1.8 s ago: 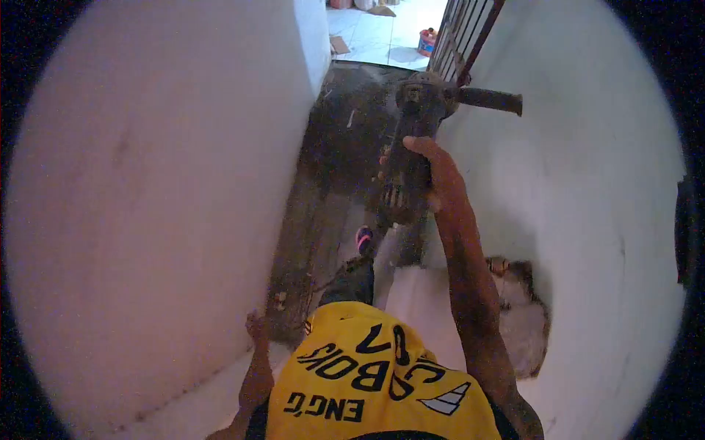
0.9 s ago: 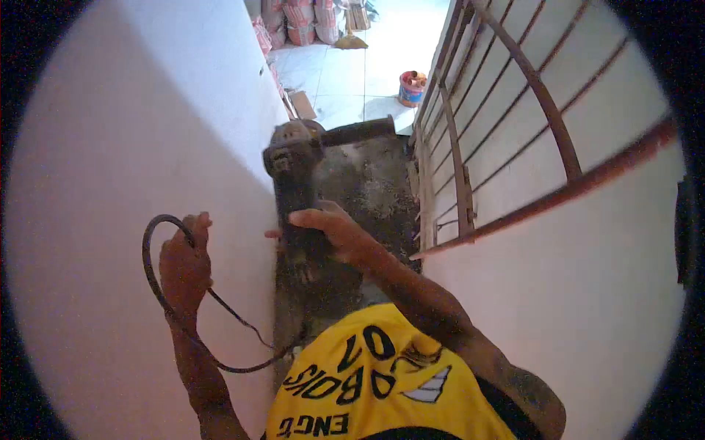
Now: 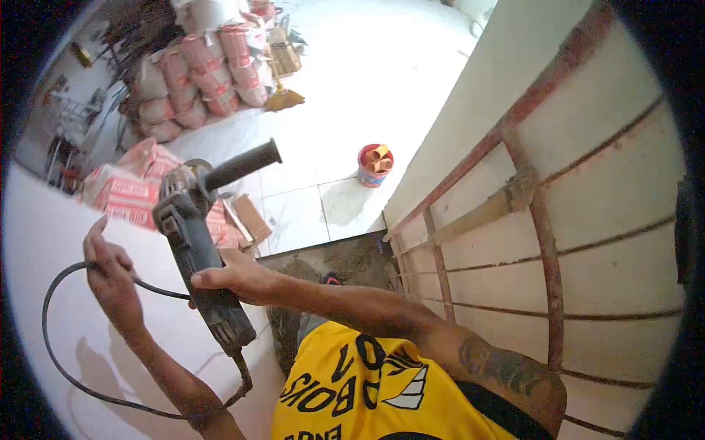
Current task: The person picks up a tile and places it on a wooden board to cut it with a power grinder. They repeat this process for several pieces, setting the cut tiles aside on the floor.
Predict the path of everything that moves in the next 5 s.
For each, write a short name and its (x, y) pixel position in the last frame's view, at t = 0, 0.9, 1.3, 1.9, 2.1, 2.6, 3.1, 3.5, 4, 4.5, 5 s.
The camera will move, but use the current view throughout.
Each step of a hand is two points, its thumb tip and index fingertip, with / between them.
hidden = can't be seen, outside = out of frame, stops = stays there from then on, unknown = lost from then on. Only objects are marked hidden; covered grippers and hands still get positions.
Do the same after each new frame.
grey angle grinder: (198, 255) outside outside (428, 1) (439, 10) (457, 10) (468, 12) (467, 26) (480, 43) (477, 59) (479, 78)
black power cord: (50, 341) (232, 107) (288, 60) (338, 41) (357, 28) outside outside (436, 14) (448, 36) (443, 46) (423, 50)
white extension socket box: hidden hidden hidden hidden (300, 31) outside outside (408, 16) (423, 30) (425, 43) (401, 38)
left hand: (97, 241)/(106, 224) (263, 93)/(261, 103) (278, 57)/(276, 65) outside/(301, 2) outside outside outside outside (437, 16)/(435, 14) (436, 21)/(435, 21) (419, 18)/(418, 18)
right hand: (196, 280)/(195, 282) outside outside outside/(425, 4) (440, 5)/(438, 13) (459, 6)/(455, 11) (470, 6)/(468, 12) (471, 21)/(468, 27) (480, 42)/(477, 44) (476, 58)/(473, 60) (477, 75)/(475, 79)

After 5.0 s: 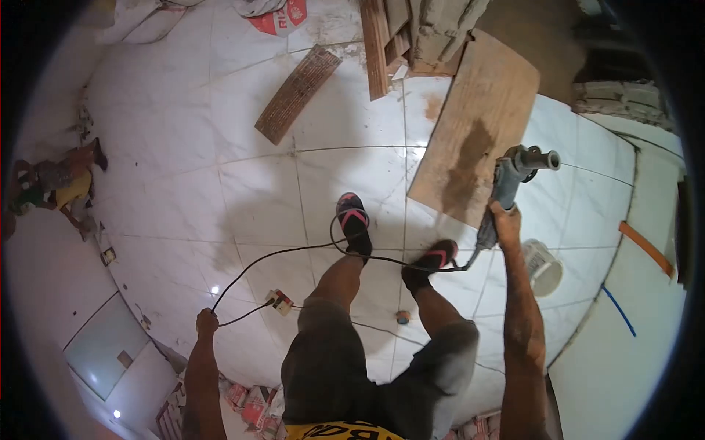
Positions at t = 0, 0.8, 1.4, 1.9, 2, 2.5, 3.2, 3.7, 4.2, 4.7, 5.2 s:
grey angle grinder: (503, 192) (496, 166) stops
black power cord: (297, 249) (388, 188) stops
white extension socket box: (280, 301) hidden hidden hidden hidden hidden hidden (316, 248) hidden hidden hidden
white rectangular tile: (374, 49) (374, 49) (377, 62) (386, 62) (387, 62) (375, 63) (368, 72) (345, 122) (446, 198) (467, 188) (471, 145)
left hand: (214, 314)/(213, 314) (306, 119)/(303, 116) (393, 57)/(377, 59) (390, 58)/(377, 56) (389, 58)/(378, 56) (360, 63)/(354, 58) (344, 68)/(340, 62) (290, 131)/(286, 122) (385, 160)/(386, 150) (481, 133)/(490, 119) (455, 128)/(456, 128)
right hand: (492, 200)/(493, 201) (485, 173)/(493, 171) (483, 173)/(492, 170) (484, 172)/(495, 169) (483, 172)/(494, 170) (485, 172)/(495, 169) (484, 172)/(494, 171) (453, 182)/(455, 168) (440, 173)/(442, 161) (480, 186)/(474, 193) (479, 141)/(475, 142)

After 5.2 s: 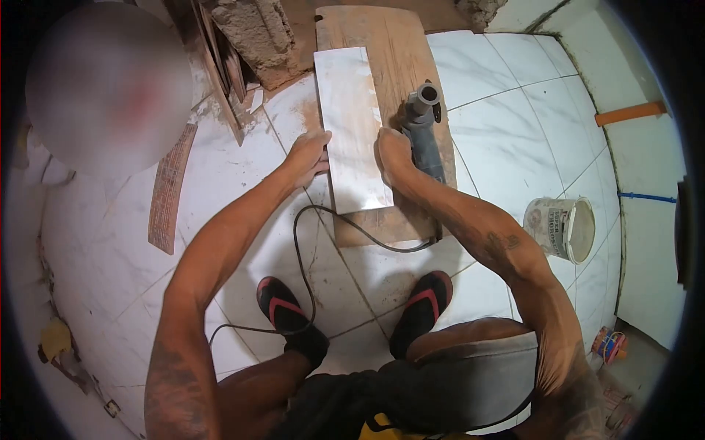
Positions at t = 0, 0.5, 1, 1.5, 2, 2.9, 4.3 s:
grey angle grinder: (424, 145) (422, 144) (422, 143) (458, 146) (465, 132) (470, 129) (384, 130)
white rectangular tile: (352, 130) (360, 101) (368, 99) (370, 104) (396, 104) stops
plywood board: (383, 119) (383, 119) (383, 119) (383, 119) (388, 119) (414, 122) (414, 122)
left hand: (331, 133)/(337, 135) (340, 115)/(346, 112) (348, 121)/(330, 112) (344, 129)/(322, 116) (331, 137)/(321, 136) (375, 153)/(350, 123) (371, 119)/(365, 83)
right hand: (382, 133)/(377, 138) (418, 166)/(435, 152) (414, 163)/(437, 156) (448, 161)/(461, 160) (456, 139)/(460, 142) (465, 132)/(466, 138) (392, 157)/(404, 141)

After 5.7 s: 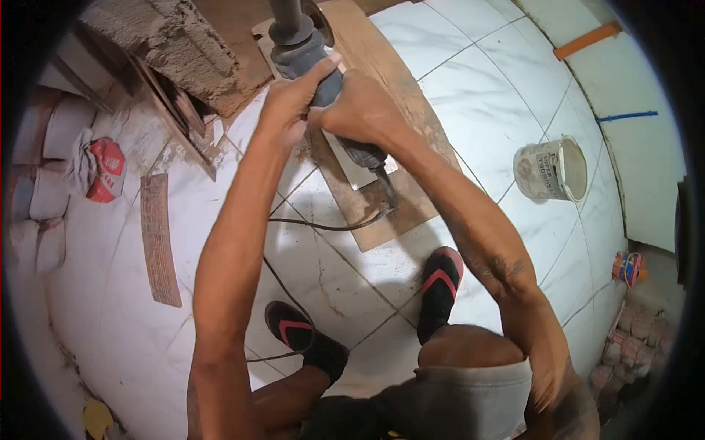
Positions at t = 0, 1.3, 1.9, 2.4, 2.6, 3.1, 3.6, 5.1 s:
grey angle grinder: (322, 82) (317, 66) (316, 64) (317, 64) (317, 64) (318, 66) (319, 70) (329, 84)
left hand: (336, 61)/(329, 67) (324, 43)/(317, 48) (325, 43)/(315, 50) (324, 45)/(315, 49) (325, 45)/(315, 50) (325, 46)/(316, 52) (327, 50)/(318, 55) (335, 63)/(327, 69)
right hand: (312, 116)/(344, 100) (315, 92)/(337, 84) (315, 91)/(337, 84) (315, 91)/(337, 84) (315, 91)/(338, 85) (316, 94)/(339, 86) (318, 99)/(340, 92) (327, 117)/(351, 108)

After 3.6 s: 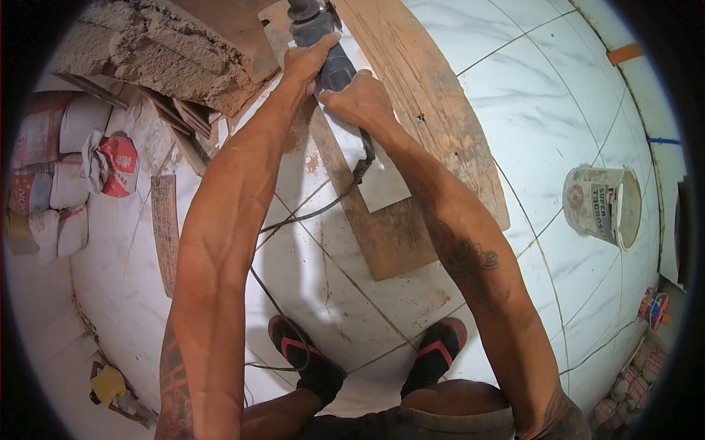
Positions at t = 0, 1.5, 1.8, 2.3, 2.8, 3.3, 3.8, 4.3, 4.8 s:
grey angle grinder: (331, 62) (341, 79) (344, 86) (348, 98) (354, 107) (359, 117) (363, 126) (368, 137) (375, 153)
left hand: (339, 36)/(331, 43) (348, 53)/(341, 61) (350, 58)/(343, 65) (355, 69)/(345, 70) (360, 77)/(354, 82) (366, 87)/(358, 91) (371, 97)/(364, 101) (377, 109)/(370, 111) (384, 123)/(376, 125)
right hand: (326, 99)/(358, 88) (336, 125)/(371, 109) (340, 129)/(373, 115) (346, 142)/(378, 128) (351, 154)/(383, 137) (357, 165)/(388, 147) (361, 176)/(393, 156) (366, 189)/(397, 168) (374, 205)/(403, 182)

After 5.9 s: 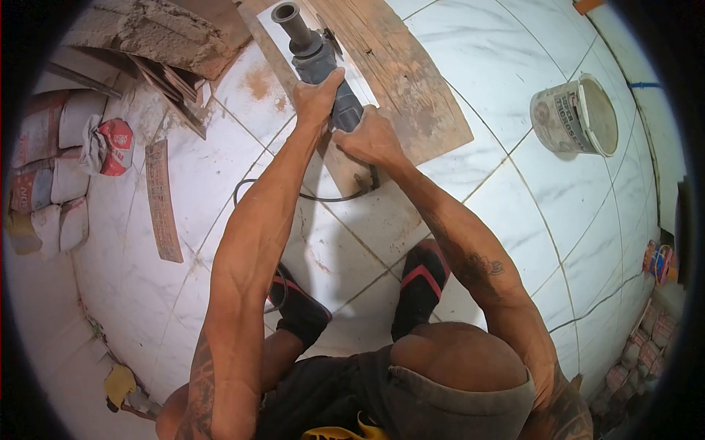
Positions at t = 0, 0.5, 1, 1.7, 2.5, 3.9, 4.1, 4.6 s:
grey angle grinder: (337, 96) (342, 105) (347, 114) (354, 126) (363, 140) (379, 180) (378, 170) (298, 41)
left hand: (342, 70)/(339, 76) (347, 80)/(344, 85) (353, 89)/(349, 94) (362, 103)/(358, 106) (371, 119)/(361, 115) (394, 168)/(375, 164) (392, 157)/(371, 153) (304, 20)/(300, 25)
right hand: (338, 137)/(367, 121) (345, 148)/(374, 131) (351, 159)/(378, 142) (357, 170)/(383, 156) (366, 185)/(390, 168) (386, 231)/(407, 211) (383, 225)/(405, 202) (304, 77)/(332, 66)

